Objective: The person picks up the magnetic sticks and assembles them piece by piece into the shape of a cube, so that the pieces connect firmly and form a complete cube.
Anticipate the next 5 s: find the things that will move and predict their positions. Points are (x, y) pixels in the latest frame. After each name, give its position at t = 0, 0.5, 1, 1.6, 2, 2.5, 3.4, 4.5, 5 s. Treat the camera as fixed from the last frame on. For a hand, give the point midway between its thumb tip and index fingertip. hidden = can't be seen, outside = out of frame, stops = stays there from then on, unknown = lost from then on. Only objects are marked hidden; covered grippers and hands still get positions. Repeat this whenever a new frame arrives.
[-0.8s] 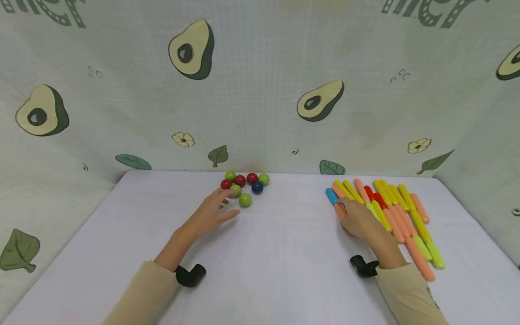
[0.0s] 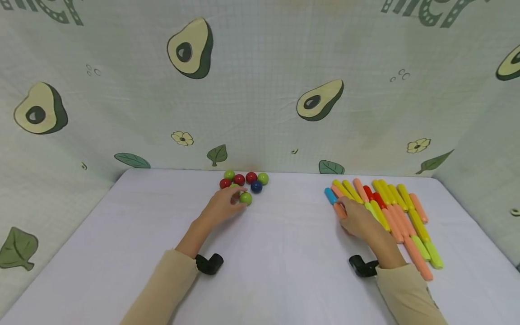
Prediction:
green magnetic ball: (245, 199) (245, 198) (245, 204) (249, 237) (249, 243) (249, 244) (249, 244) (249, 245) (249, 250)
orange magnetic stick: (340, 212) (340, 212) (340, 212) (340, 212) (340, 212) (341, 213) (341, 213) (299, 228) (276, 248)
left hand: (246, 201) (248, 200) (248, 206) (253, 241) (252, 246) (250, 248) (251, 249) (252, 249) (253, 254)
right hand: (342, 212) (343, 212) (343, 212) (342, 212) (343, 212) (343, 212) (343, 214) (301, 233) (276, 255)

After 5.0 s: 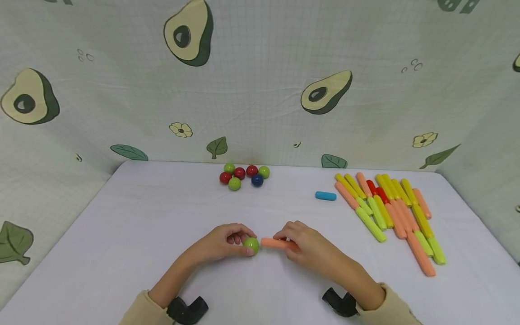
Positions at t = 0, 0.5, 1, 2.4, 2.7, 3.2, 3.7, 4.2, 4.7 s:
orange magnetic stick: (279, 244) (275, 251) stops
dark blue magnetic ball: (257, 180) (257, 180) (257, 180) (257, 180) (257, 180) (256, 182) (246, 181) (246, 182) (263, 200)
right hand: (278, 251) (275, 257) (273, 259) (264, 183) (261, 181) (258, 182) (277, 195) (244, 185) (261, 204)

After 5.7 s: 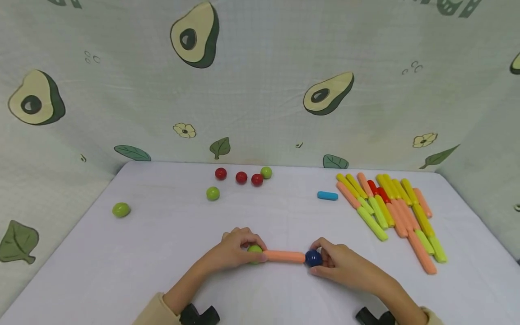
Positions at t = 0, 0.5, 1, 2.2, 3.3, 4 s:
lime green magnetic stick: (372, 224) (372, 224) (367, 217) (376, 218) (347, 213) (314, 230)
right hand: (313, 264) (314, 263) (365, 221) (375, 218) (349, 206) (314, 238)

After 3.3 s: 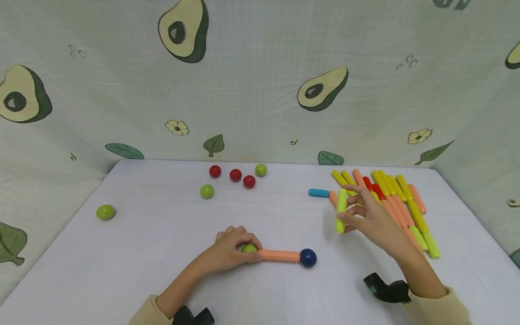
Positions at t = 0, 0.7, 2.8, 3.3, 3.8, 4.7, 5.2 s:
lime green magnetic stick: (341, 210) (308, 228) stops
green magnetic ball: (106, 212) (106, 212) hidden (148, 197) (236, 188) (306, 201) (306, 204)
right hand: (343, 203) (308, 236) stops

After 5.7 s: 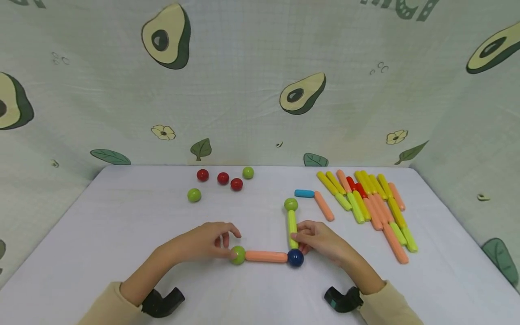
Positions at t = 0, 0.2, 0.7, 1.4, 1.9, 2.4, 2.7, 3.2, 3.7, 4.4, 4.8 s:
green magnetic ball: (237, 255) (238, 257) (237, 252) (232, 218) (239, 208) stops
orange magnetic stick: (266, 256) (267, 258) (266, 256) (244, 240) (243, 231) stops
dark blue magnetic ball: (295, 258) (297, 259) (294, 258) (258, 264) (247, 257) (247, 258) (248, 258) (248, 258) (245, 258) stops
lime green magnetic stick: (292, 229) (293, 231) (294, 232) (281, 251) (273, 251) (276, 252) (276, 252) (276, 253) (274, 255) stops
green magnetic ball: (291, 205) (290, 208) (295, 210) (304, 235) (302, 243) (302, 246) (302, 246) (303, 250) (301, 250) stops
orange magnetic stick: (324, 206) (324, 206) (324, 206) (324, 206) (324, 206) (324, 206) (323, 205) (324, 207) (330, 207) (300, 221) (298, 224)
left hand: (240, 251) (240, 262) (240, 257) (232, 220) (238, 209) (239, 238) (245, 247) stops
right hand: (294, 238) (295, 236) (293, 237) (282, 255) (274, 259) (320, 216) (333, 211) (333, 219) (338, 222) (303, 238) (300, 237)

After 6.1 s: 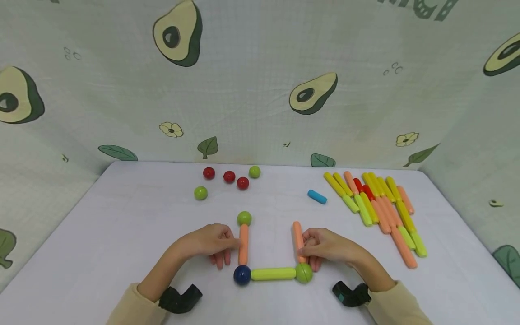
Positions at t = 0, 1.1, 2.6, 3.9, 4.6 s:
green magnetic ball: (201, 192) (205, 193) (291, 208) (295, 217) (295, 218)
left hand: (237, 250) (203, 194) (291, 209) (235, 218) (245, 232)

